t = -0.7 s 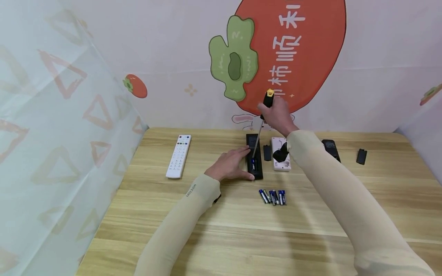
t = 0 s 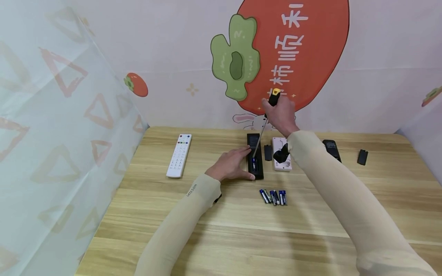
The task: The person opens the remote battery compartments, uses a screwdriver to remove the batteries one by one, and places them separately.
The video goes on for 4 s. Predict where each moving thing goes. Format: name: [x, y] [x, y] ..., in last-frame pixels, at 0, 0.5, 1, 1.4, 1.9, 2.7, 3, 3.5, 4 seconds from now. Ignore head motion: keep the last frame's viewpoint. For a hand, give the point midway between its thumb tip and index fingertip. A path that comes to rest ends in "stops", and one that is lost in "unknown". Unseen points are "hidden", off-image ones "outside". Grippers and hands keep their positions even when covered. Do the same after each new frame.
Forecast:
black and yellow screwdriver: [267, 117] [271, 118] [279, 124] [282, 129] [287, 133] [287, 136] stops
right hand: [263, 104] [267, 105] [275, 111] [276, 116] [280, 120] [281, 126] stops

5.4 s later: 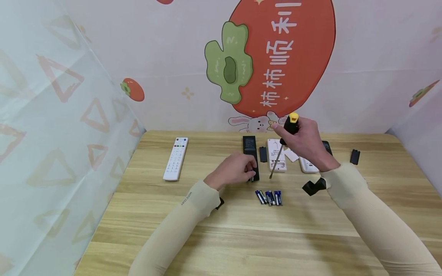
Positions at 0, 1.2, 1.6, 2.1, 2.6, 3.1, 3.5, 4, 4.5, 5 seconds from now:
black and yellow screwdriver: [283, 142] [292, 151] [295, 164] [298, 180] [297, 187] stops
blue and silver battery: [251, 176] [253, 202] stops
left hand: [252, 173] [251, 198] [250, 196] [245, 181] [241, 177] [242, 178] [243, 178] [239, 175] [229, 162] [215, 139]
right hand: [276, 130] [281, 141] [282, 155] [284, 170] [287, 183] [287, 188] [288, 189] [287, 187] [292, 171] [308, 138]

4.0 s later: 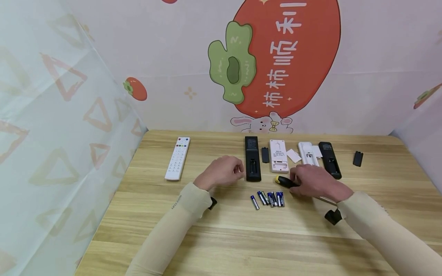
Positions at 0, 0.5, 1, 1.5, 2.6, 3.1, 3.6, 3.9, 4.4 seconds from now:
long white remote control: [178, 158] [178, 158] [178, 158] [178, 158] [180, 158] [180, 159] [184, 159] [196, 157] [227, 158]
left hand: [241, 176] [231, 162] [217, 139] [204, 134] [175, 155] [176, 162] [181, 161] [193, 159] [221, 161]
right hand: [289, 188] [295, 172] [312, 139] [312, 138] [271, 160] [272, 163] stops

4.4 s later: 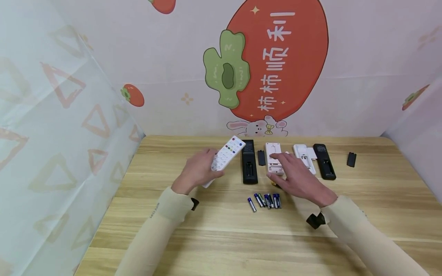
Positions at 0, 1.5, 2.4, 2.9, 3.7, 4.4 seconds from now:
long white remote control: [222, 160] [261, 170] [261, 158] [261, 162] [231, 155] [229, 162]
white battery cover: hidden hidden [245, 164] [248, 172] [228, 165] [229, 171]
left hand: [218, 164] [249, 173] [242, 166] [242, 174] [225, 167] [225, 175]
right hand: [266, 166] [269, 169] [278, 157] [273, 150] [268, 156] [264, 164]

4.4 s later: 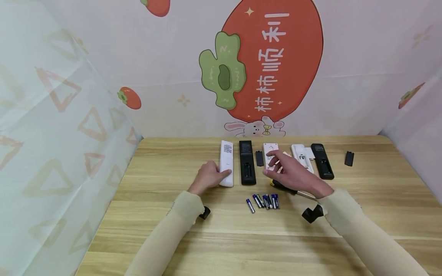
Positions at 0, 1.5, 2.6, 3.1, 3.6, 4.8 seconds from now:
right hand: [262, 164] [234, 173] [221, 177] [220, 176] [219, 175] [219, 172]

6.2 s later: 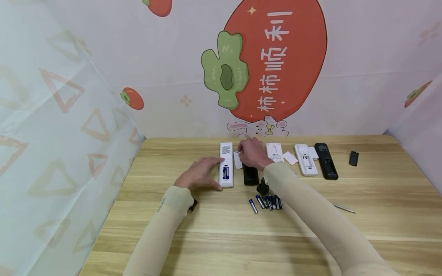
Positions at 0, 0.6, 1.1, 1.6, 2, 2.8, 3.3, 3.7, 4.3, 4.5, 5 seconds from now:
black and yellow screwdriver: [303, 192] [303, 192] [303, 192] [303, 192] [303, 192] [301, 191] [299, 190] [297, 186] [301, 178] [304, 171] [299, 157]
right hand: [236, 153] [237, 153] [242, 153] [250, 162] [261, 173] [293, 191] [292, 192] [292, 189] [297, 180] [299, 175] [287, 159]

